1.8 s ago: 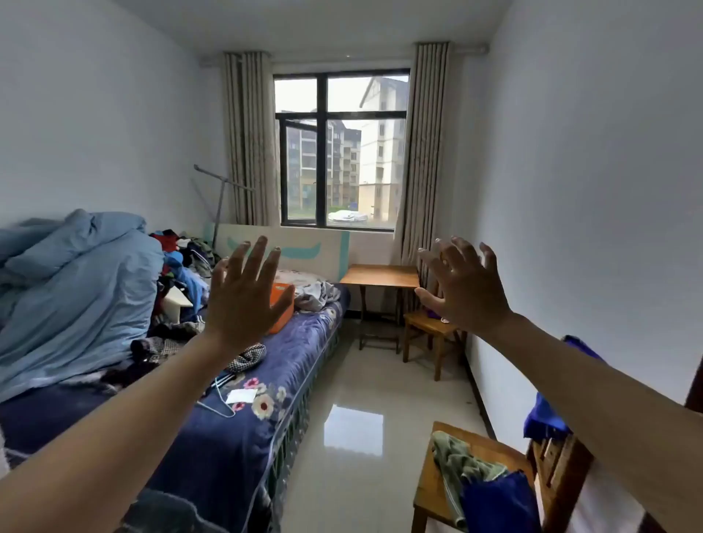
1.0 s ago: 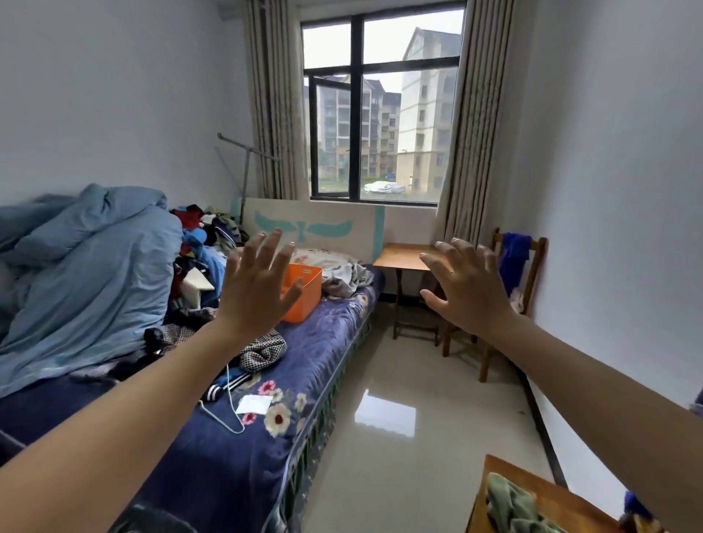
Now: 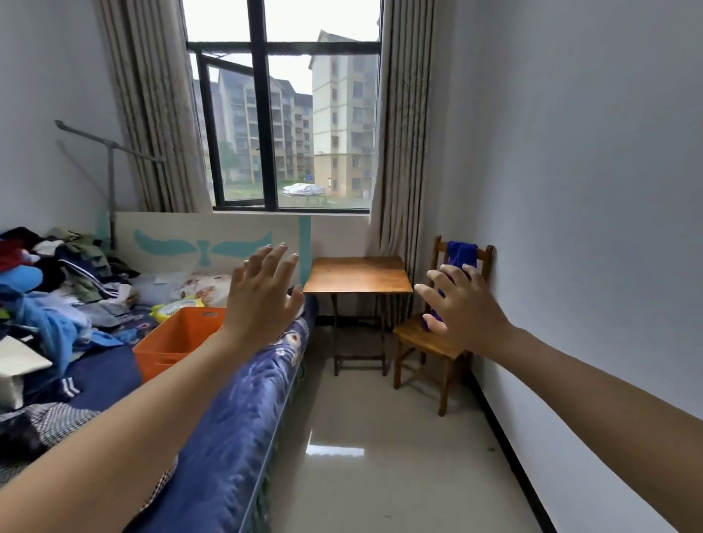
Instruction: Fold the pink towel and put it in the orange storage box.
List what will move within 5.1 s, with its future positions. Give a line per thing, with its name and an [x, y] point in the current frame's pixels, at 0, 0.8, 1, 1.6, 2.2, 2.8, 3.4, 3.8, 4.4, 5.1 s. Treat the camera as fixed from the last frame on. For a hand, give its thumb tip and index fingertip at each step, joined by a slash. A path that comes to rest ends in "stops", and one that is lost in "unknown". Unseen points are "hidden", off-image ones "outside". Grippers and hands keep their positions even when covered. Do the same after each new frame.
pink towel with striped edges: hidden [460, 327] [460, 327] [460, 327] [460, 327] [460, 327] [460, 327] [460, 327] [464, 323] [472, 284]
left hand: [298, 288]/[291, 263] [319, 236]/[318, 226] [344, 246]/[343, 239] [399, 231]/[397, 227] [414, 245]/[414, 242] [446, 277]/[444, 275] [441, 306]/[439, 306] [451, 330]/[455, 327] [463, 333]/[462, 330] [466, 267]/[469, 267]
right hand: [427, 318]/[427, 284] [389, 254]/[390, 235] [411, 262]/[411, 245] [450, 250]/[450, 236] [460, 258]/[459, 247] [474, 284]/[476, 281] [466, 316]/[468, 317] [464, 325]/[467, 323] [469, 326]/[470, 321] [478, 268]/[477, 267]

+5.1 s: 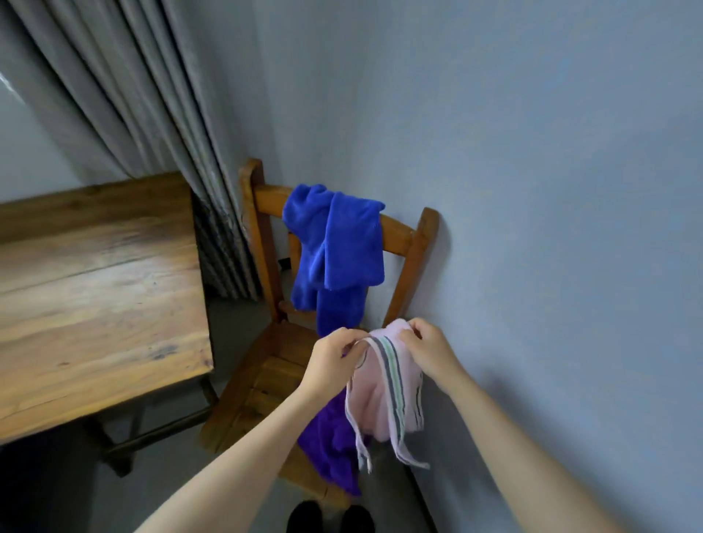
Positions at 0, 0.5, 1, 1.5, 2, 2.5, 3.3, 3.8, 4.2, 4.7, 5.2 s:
pink towel with striped edges: [384, 387] [346, 372] [272, 379] [263, 323] [267, 381] [232, 372] [248, 346] [220, 306] [161, 250] [229, 358] [325, 474]
left hand: [362, 342]/[371, 335] [352, 262]/[365, 261] [287, 227]/[301, 227] [149, 198]/[158, 193] [243, 319]/[227, 306] [204, 281]/[210, 269] [183, 361]/[185, 348] [44, 306]/[36, 301] outside outside [184, 512]/[180, 505]
right hand: [400, 328]/[402, 339] [379, 259]/[381, 280] [307, 254]/[323, 271] [352, 281]/[355, 292] [260, 246]/[257, 244] [258, 288]/[229, 241] [272, 194]/[257, 208] [298, 141]/[292, 152] [299, 38]/[292, 46] [363, 169]/[356, 178] [393, 344]/[393, 358]

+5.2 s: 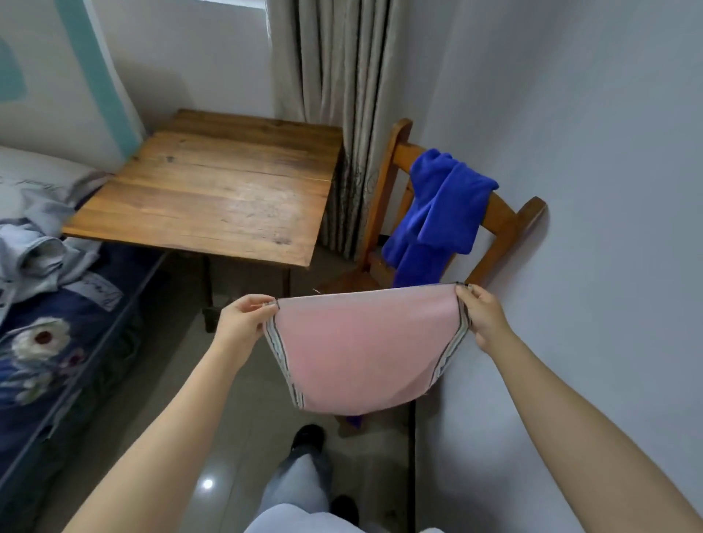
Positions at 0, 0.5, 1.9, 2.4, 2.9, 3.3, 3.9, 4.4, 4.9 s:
pink towel with striped edges: [365, 346] [358, 360] [354, 361] [353, 354] [345, 334] [325, 283] [314, 268] [327, 288] [336, 333]
left hand: [278, 309]/[278, 302] [287, 349]/[288, 344] [303, 336]/[306, 333] [299, 329]/[300, 327] [267, 328]/[277, 318] [233, 289]/[240, 279] [246, 247]/[239, 239] [260, 305]/[258, 300] [272, 364]/[270, 356]
right hand: [456, 286]/[451, 294] [432, 330]/[428, 336] [387, 318]/[387, 322] [394, 314]/[394, 317] [406, 309]/[402, 297] [415, 274]/[411, 273] [396, 236]/[395, 229] [407, 294]/[402, 287] [402, 340]/[398, 337]

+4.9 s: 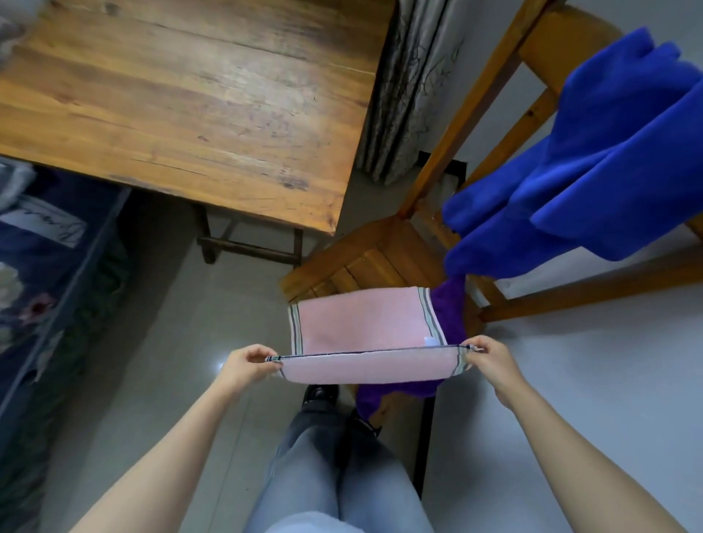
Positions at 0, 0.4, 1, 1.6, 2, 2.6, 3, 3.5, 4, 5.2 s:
pink towel with striped edges: [368, 335] [367, 329] [363, 323] [364, 324] [362, 323] [369, 323] [358, 321] [350, 325] stops
left hand: [278, 369]/[275, 362] [286, 314]/[283, 309] [297, 303]/[286, 296] [339, 341]/[332, 316] [328, 366]/[321, 349] [329, 340]/[326, 317] [320, 325]/[325, 317] [317, 311]/[315, 306] [344, 328]/[334, 301] [334, 368]/[344, 350]
right hand: [462, 355]/[457, 350] [435, 295]/[434, 289] [427, 289]/[434, 278] [416, 308]/[423, 298] [421, 320]/[421, 320] [413, 311]/[415, 309] [341, 330]/[343, 329] [338, 343]/[339, 334] [351, 336]/[360, 308] [363, 367]/[357, 351]

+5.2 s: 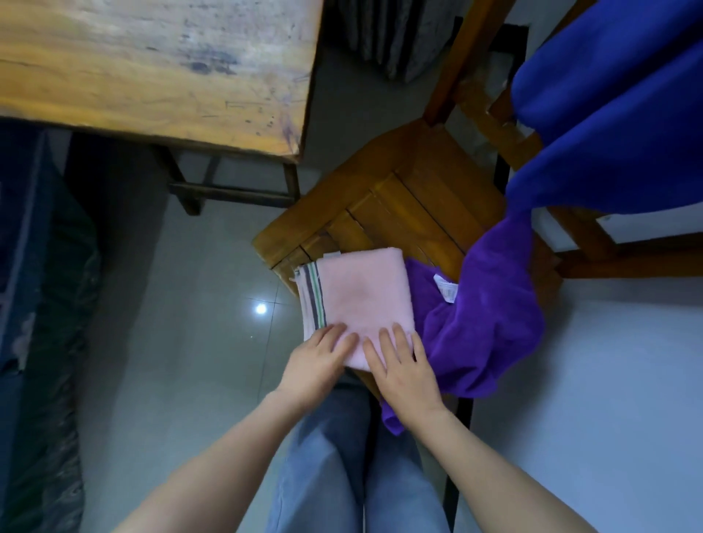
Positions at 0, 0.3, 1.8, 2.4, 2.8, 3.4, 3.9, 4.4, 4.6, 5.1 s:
left hand: [339, 361]/[351, 335] [321, 358]/[331, 327] unknown
right hand: [381, 358]/[372, 335] [364, 339]/[354, 334] unknown

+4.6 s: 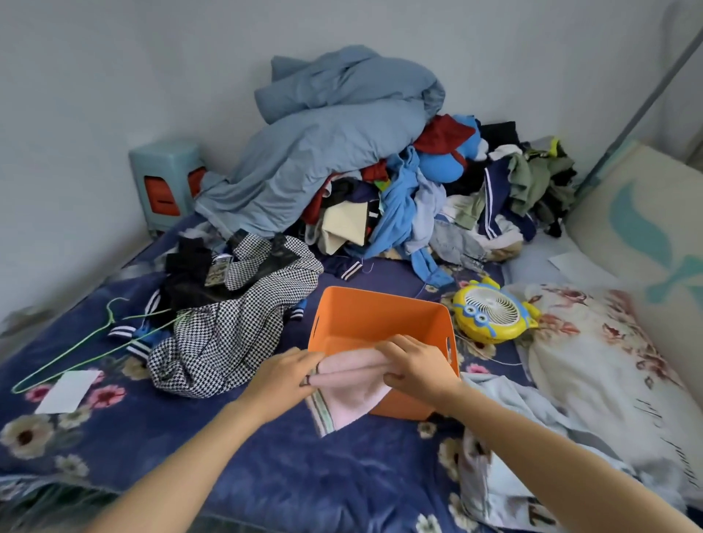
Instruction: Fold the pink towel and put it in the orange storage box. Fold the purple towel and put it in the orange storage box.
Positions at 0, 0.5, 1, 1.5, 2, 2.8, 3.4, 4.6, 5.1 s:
pink towel with striped edges: [349, 387] [380, 295] [380, 308] [348, 362] [347, 361] [347, 348] [347, 348] hidden hidden
left hand: [313, 394]/[322, 365] [357, 286]/[351, 283] [345, 320]/[355, 309] [332, 375]/[340, 368] [330, 381]/[337, 368] [368, 275]/[376, 263] [481, 278]/[493, 265] unknown
right hand: [387, 373]/[376, 348] [408, 299]/[403, 289] [396, 323]/[397, 314] [365, 381]/[356, 373] [356, 387]/[357, 370] [424, 321]/[430, 297] [584, 394]/[616, 354] unknown

